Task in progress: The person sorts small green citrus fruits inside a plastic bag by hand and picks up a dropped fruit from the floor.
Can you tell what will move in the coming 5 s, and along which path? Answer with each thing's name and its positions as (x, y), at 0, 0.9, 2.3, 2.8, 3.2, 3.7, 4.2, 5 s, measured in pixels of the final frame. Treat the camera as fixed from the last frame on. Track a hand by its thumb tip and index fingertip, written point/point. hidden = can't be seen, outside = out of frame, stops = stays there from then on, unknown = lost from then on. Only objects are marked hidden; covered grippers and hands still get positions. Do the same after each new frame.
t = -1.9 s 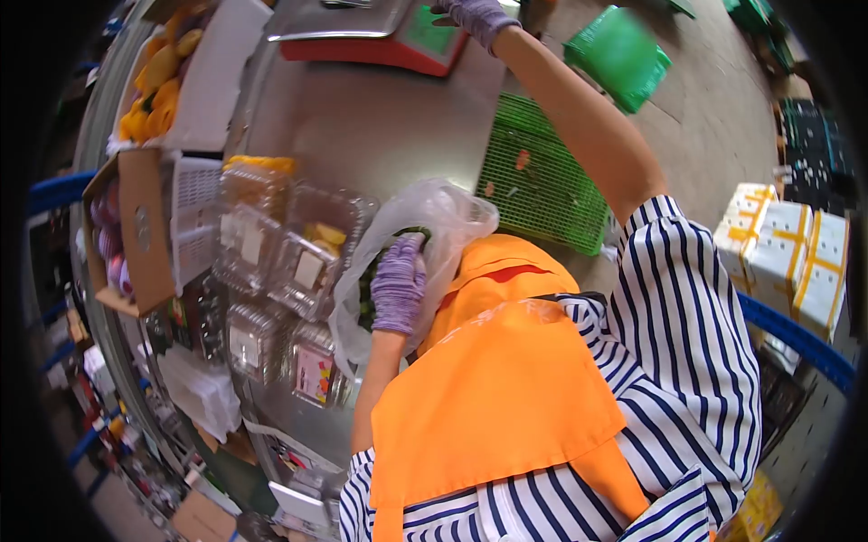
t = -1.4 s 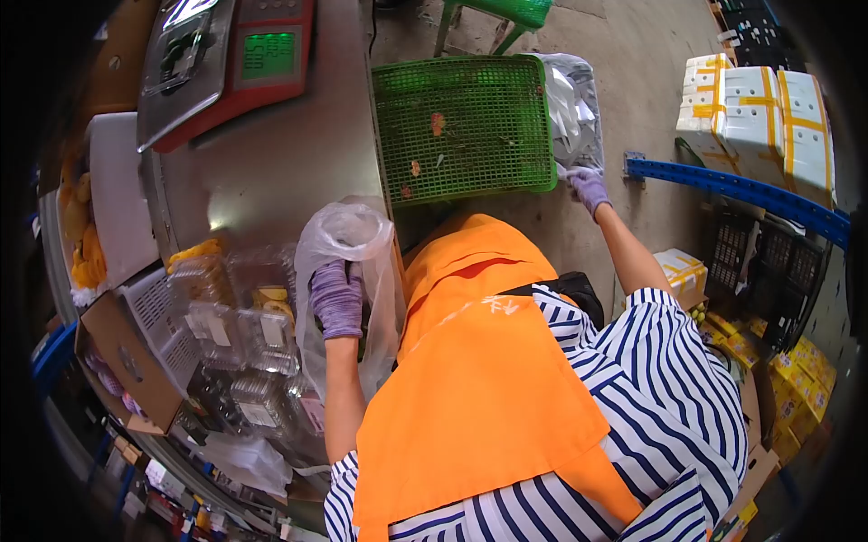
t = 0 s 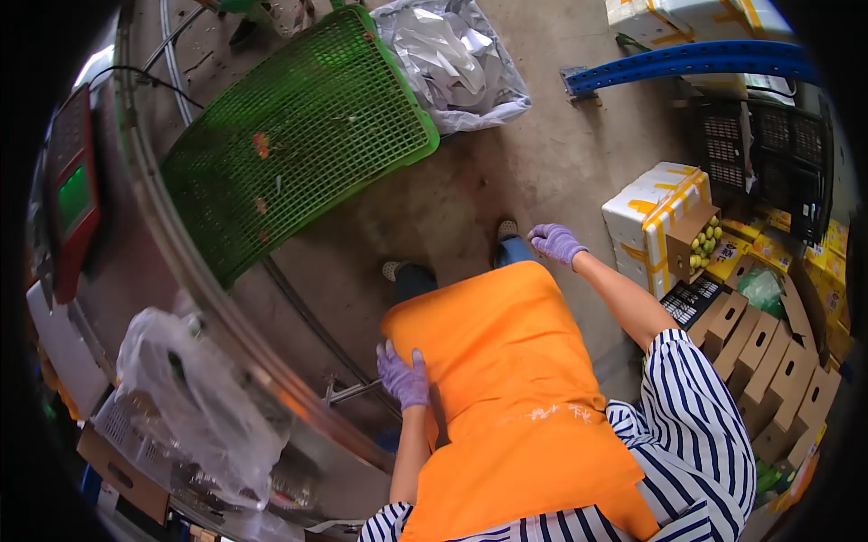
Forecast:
translucent plastic bag of green citrus: (197, 400) hidden (206, 406) (213, 385) (216, 375) (201, 403) (220, 372) (211, 391)
left hand: (416, 353)/(390, 343) (428, 331)/(401, 333) (228, 460)/(220, 445) (166, 404)/(164, 392) (183, 412)/(176, 403) (177, 436)/(183, 425) (186, 415)/(188, 405) (187, 437)/(176, 429)
right hand: (532, 240)/(529, 238) (478, 196)/(479, 187) (198, 422)/(190, 406) (173, 384)/(174, 379) (172, 375)/(169, 366) (161, 415)/(160, 405) (182, 367)/(181, 369) (170, 384)/(166, 371)

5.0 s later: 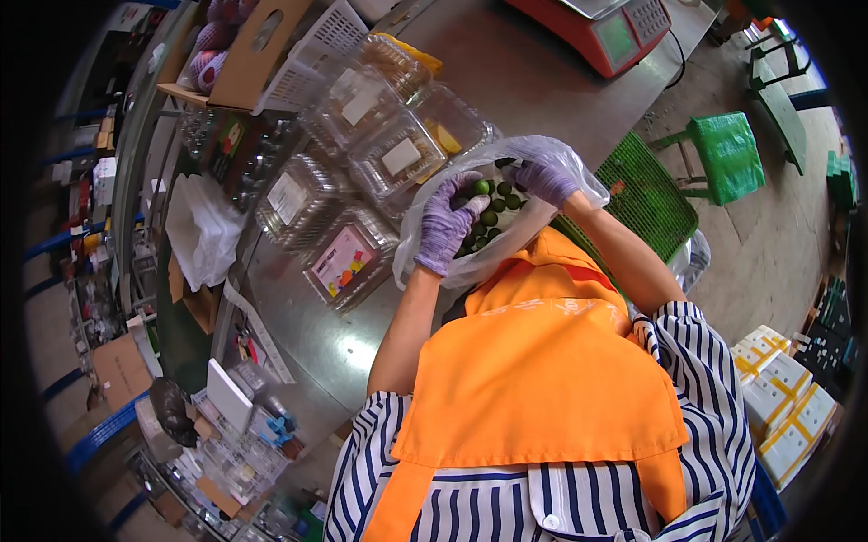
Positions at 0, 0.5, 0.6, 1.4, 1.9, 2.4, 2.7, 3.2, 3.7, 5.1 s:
handful of small green citrus fruits: hidden hidden hidden hidden hidden hidden hidden (522, 199) (522, 182) hidden
left hand: (483, 200)/(480, 182) (491, 194)/(495, 186) (493, 195)/(495, 186) (472, 197)/(479, 191) (461, 190)/(476, 190) (441, 189)/(453, 182) (447, 187)/(454, 188) (486, 205)/(483, 188) (478, 203)/(471, 181) (455, 192)/(468, 188)
right hand: (508, 170)/(509, 159) (509, 193)/(495, 173) (508, 196)/(495, 175) (524, 191)/(517, 167) (527, 189)/(510, 180) (530, 172)/(524, 161) (505, 194)/(509, 179) (515, 182)/(500, 183) (517, 167)/(505, 167) (505, 191)/(497, 174)

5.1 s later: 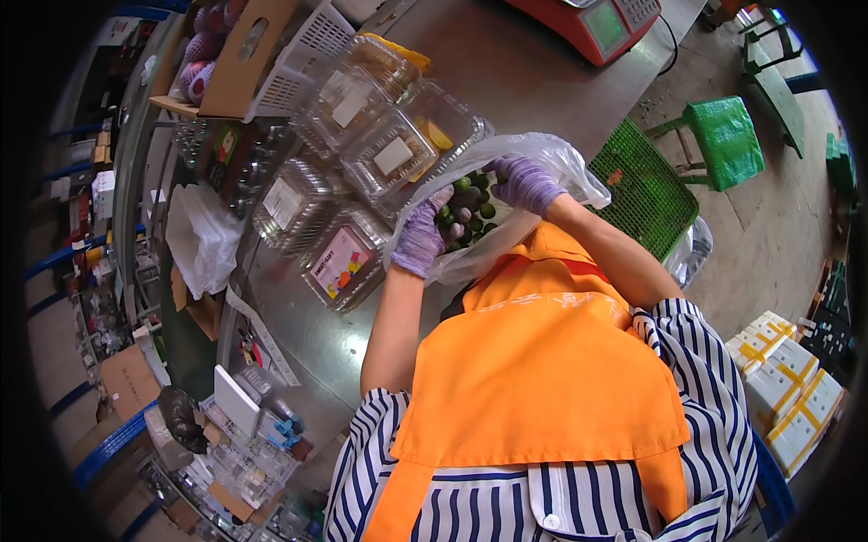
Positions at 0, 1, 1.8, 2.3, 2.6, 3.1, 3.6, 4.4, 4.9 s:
translucent plastic bag of green citrus: (488, 203) (490, 203) (490, 201) (488, 201) (480, 199) (484, 198) (469, 190) (481, 201) (483, 202)
handful of small green citrus fruits: hidden (516, 214) (512, 216) (457, 37) outside outside hidden hidden hidden
left hand: (447, 189)/(460, 184) (460, 187)/(464, 176) (488, 210)/(486, 186) (464, 201)/(472, 198) (459, 211)/(468, 206) (440, 184)/(448, 187) (440, 187)/(417, 168) (439, 190)/(443, 185) (472, 205)/(464, 182)
right hand: (498, 186)/(489, 169) (500, 185)/(507, 211) (494, 187)/(478, 198) (451, 3)/(436, 23) outside (473, 226)/(452, 201) (500, 172)/(495, 141) (490, 192)/(489, 180) (516, 165)/(497, 166)

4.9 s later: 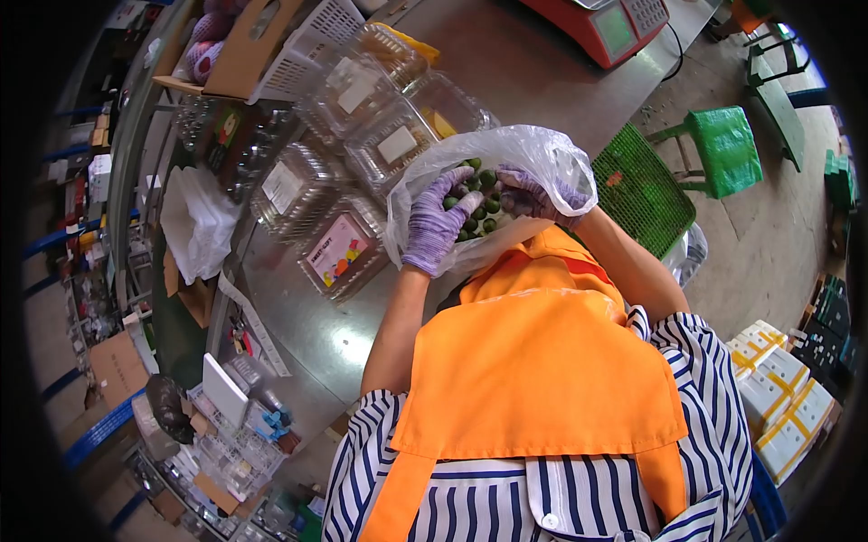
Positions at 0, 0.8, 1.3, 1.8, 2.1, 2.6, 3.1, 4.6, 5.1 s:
left hand: (477, 196)/(470, 173) (443, 210)/(440, 195) (434, 189)/(443, 195) (421, 191)/(429, 186) (449, 197)/(454, 194) (457, 197)/(457, 188) (443, 206)/(432, 188) (461, 198)/(459, 191) (455, 183)/(465, 198)
right hand: (524, 158)/(504, 159) (508, 185)/(502, 178) (478, 210)/(475, 198) (481, 201)/(481, 189) (483, 188)/(475, 182) (485, 194)/(473, 186) (499, 188)/(501, 175) (508, 182)/(496, 171) (486, 204)/(472, 176)

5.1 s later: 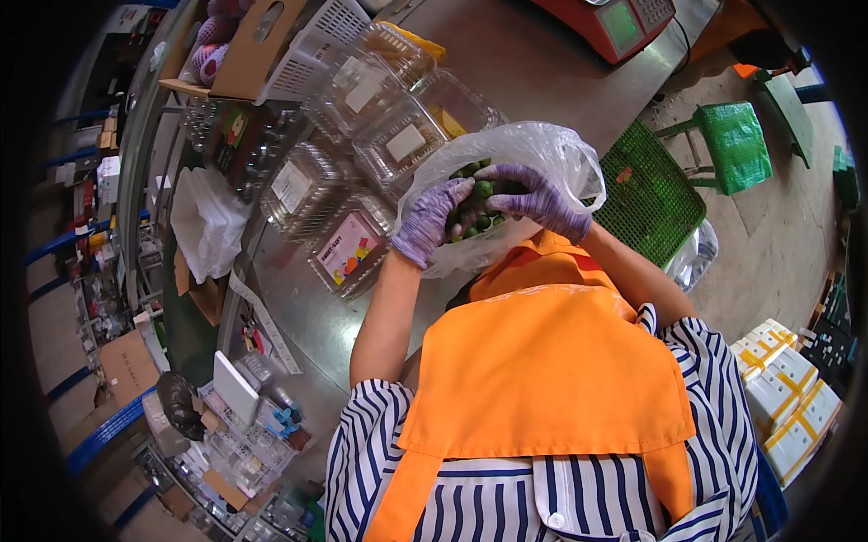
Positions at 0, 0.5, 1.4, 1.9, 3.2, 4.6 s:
translucent plastic bag of green citrus: (498, 191) (487, 191) (493, 191) (499, 195) (505, 189) (498, 170)
handful of small green citrus fruits: (531, 198) (532, 199) (527, 206) hidden (498, 199) outside
left hand: (463, 181)/(474, 195) (440, 197)/(440, 183) (451, 223)/(451, 211) (467, 208)/(469, 210) (476, 188)/(465, 176) (409, 162)/(416, 148)
right hand: (494, 202)/(479, 173) (522, 177)/(507, 180) (507, 187)/(502, 189) (507, 197)/(499, 189) (491, 166)/(474, 166) outside

